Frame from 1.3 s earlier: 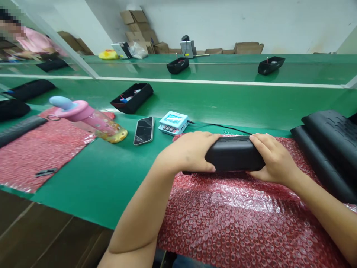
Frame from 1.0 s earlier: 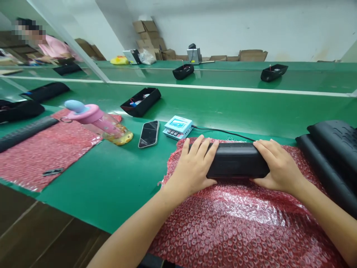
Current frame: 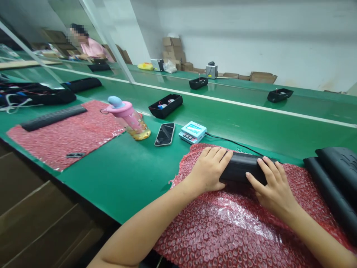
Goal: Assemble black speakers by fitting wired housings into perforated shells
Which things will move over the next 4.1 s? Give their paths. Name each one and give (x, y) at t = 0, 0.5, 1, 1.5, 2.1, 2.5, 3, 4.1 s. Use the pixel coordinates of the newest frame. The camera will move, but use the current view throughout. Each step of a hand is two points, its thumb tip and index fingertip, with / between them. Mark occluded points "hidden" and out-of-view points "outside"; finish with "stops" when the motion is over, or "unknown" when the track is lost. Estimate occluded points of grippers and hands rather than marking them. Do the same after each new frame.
right hand: (257, 183)/(246, 176) (252, 184)/(236, 175) (238, 184)/(229, 176) (240, 182)/(229, 174) (237, 182)/(229, 174) stops

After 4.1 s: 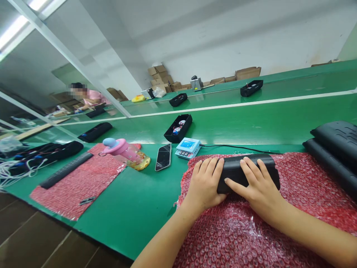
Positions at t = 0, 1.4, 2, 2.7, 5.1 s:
black speaker with perforated shell: (239, 174) (237, 174) (237, 174) (252, 122) (294, 114)
black wired speaker housing: (178, 128) (178, 128) (178, 128) (178, 128) (208, 125)
left hand: (223, 188)/(223, 161) (225, 188)/(223, 161) (226, 189)/(223, 161) (255, 218)/(260, 199) unknown
right hand: (236, 187)/(226, 181) (254, 184)/(238, 180) (251, 184)/(241, 179) (257, 135)/(257, 109) (218, 121)/(225, 121)

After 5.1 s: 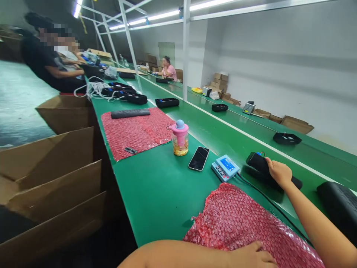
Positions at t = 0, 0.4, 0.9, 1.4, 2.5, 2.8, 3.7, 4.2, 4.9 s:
black wired speaker housing: (272, 170) (316, 258) outside outside outside outside outside outside outside
right hand: (266, 163)/(273, 168) (286, 212)/(295, 229) outside outside outside outside outside/(298, 241) outside/(294, 242) outside/(296, 245)

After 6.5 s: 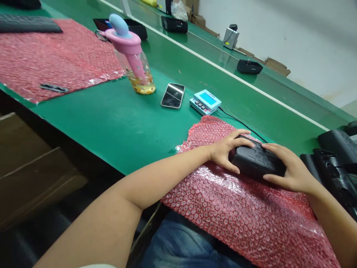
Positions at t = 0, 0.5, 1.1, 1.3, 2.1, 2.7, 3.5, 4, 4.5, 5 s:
black wired speaker housing: (258, 173) (265, 172) (260, 167) (258, 167) (264, 163) (263, 160) (263, 160) (264, 160) (264, 160) (266, 162)
black perforated shell: (259, 159) (266, 159) (263, 155) (262, 154) (269, 151) (269, 149) (269, 148) (269, 148) (269, 148) (272, 151)
left hand: (237, 177)/(256, 147) (238, 173)/(255, 148) (242, 165)/(252, 139) (243, 161)/(250, 136) (256, 165)/(258, 142) (259, 161)/(259, 139) (258, 162)/(260, 139) (268, 160)/(260, 142) (265, 158)/(261, 140) (261, 158)/(266, 139)

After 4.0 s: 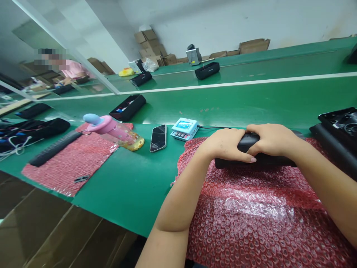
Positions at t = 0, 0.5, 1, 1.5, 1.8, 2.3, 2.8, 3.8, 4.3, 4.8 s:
left hand: (257, 163)/(246, 141) (254, 160)/(246, 139) (250, 163)/(251, 136) (256, 158)/(250, 135) (257, 163)/(250, 138) (258, 161)/(248, 139) (258, 161)/(254, 136) stops
right hand: (247, 153)/(246, 138) (245, 154)/(247, 138) (265, 155)/(249, 137) (267, 153)/(255, 137) (268, 157)/(257, 142) (267, 156)/(249, 137) (266, 155)/(248, 136) stops

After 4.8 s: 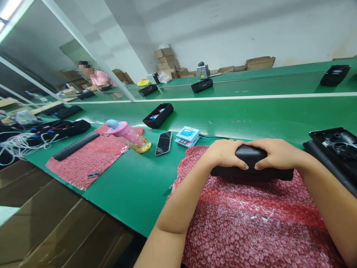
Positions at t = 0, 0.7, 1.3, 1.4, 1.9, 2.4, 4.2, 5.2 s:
black wired speaker housing: (252, 174) (252, 175) (252, 175) (252, 175) (253, 182) (252, 198) hidden hidden
black perforated shell: (252, 156) (252, 157) (252, 156) (252, 156) (254, 165) (264, 190) hidden (122, 204)
black wired speaker housing: (158, 115) (158, 115) (158, 115) (158, 115) (158, 115) (158, 115) hidden (249, 247)
left hand: (248, 169)/(247, 147) (248, 169)/(247, 147) (248, 169)/(247, 148) (248, 169)/(247, 148) (247, 181)/(245, 153) (236, 205)/(244, 159) unknown
right hand: (256, 164)/(242, 146) (257, 165)/(242, 147) (256, 165)/(241, 147) (256, 165)/(242, 147) (259, 177)/(248, 157) (268, 187)/(251, 170) (221, 175)/(225, 181) (229, 163)/(229, 159)

